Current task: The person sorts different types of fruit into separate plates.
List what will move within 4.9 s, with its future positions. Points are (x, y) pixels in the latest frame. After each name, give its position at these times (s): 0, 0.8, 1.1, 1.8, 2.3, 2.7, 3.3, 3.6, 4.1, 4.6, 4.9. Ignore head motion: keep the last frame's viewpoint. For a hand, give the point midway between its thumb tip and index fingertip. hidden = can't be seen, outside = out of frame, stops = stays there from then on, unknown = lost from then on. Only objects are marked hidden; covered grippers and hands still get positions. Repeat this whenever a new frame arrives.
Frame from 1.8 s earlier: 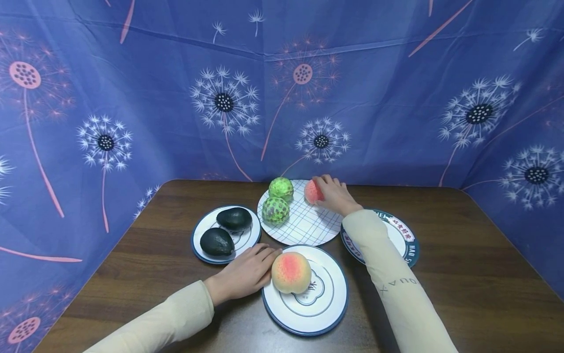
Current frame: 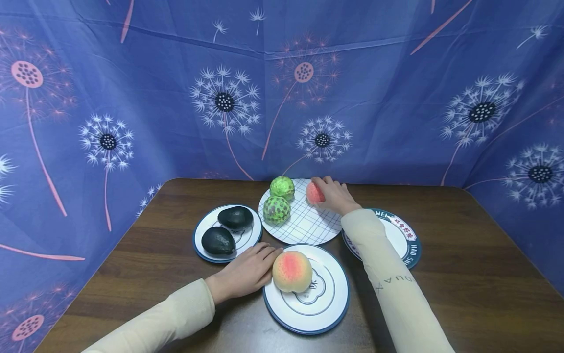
pink-red peach: (317, 193) (318, 196) (320, 201) (325, 216) (327, 231) (328, 242) (330, 261) (330, 264) (329, 269) stops
right hand: (320, 193) (321, 197) (324, 203) (328, 220) (329, 235) (331, 247) (333, 267) (333, 271) (332, 274) (330, 276) (328, 278)

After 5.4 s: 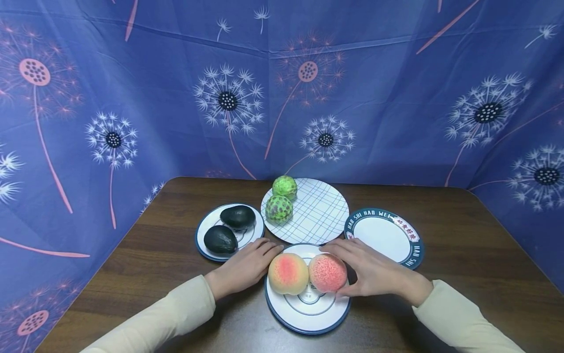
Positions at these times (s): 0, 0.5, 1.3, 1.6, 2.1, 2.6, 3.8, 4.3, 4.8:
large green spotted custard apple: (279, 210) (279, 210) (279, 210) (279, 210) (279, 210) (283, 209) (283, 209) (283, 208) (292, 205)
left hand: (283, 258) (281, 251) (285, 227) (284, 216) (285, 205) (288, 204) (289, 210) (288, 210) (300, 207)
right hand: (333, 276) (340, 257) (382, 227) (400, 221) (415, 224) (417, 232) stops

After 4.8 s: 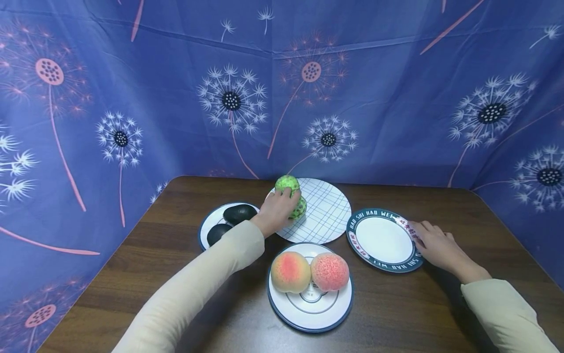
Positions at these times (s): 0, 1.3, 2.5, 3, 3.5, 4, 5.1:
large green spotted custard apple: (295, 206) (345, 208) (379, 219) (386, 227) (384, 232) stops
left hand: (303, 207) (353, 211) (387, 221) (394, 228) (394, 234) (389, 235) (388, 229)

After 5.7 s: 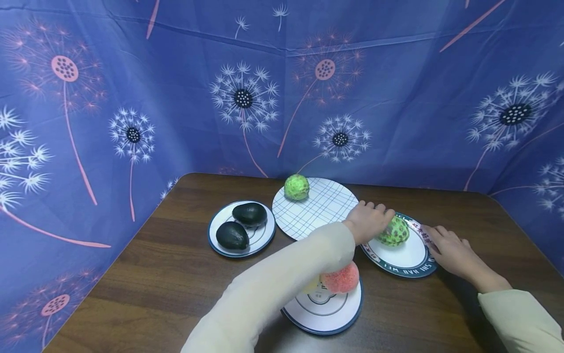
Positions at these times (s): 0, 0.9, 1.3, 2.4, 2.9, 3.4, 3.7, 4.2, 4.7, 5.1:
left hand: (391, 223) (384, 237) (385, 240) (345, 209) (326, 199) (315, 191) (312, 188) (309, 186) stops

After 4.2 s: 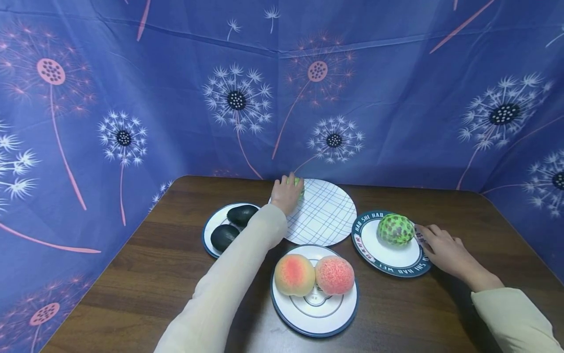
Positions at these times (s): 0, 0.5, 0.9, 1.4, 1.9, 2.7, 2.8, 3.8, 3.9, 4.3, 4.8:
small green custard apple: (293, 188) (293, 189) (294, 191) (295, 191) (295, 191) (303, 192) (305, 193) (336, 204) (341, 206) (357, 214) (368, 225)
left hand: (304, 187) (304, 189) (301, 188) (301, 189) (302, 191) (313, 194) (315, 195) (346, 209) (350, 211) (368, 221) (379, 233)

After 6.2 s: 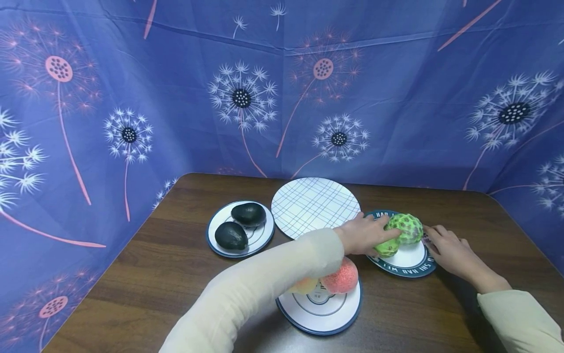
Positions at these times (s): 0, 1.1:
left hand: (399, 249) (389, 238)

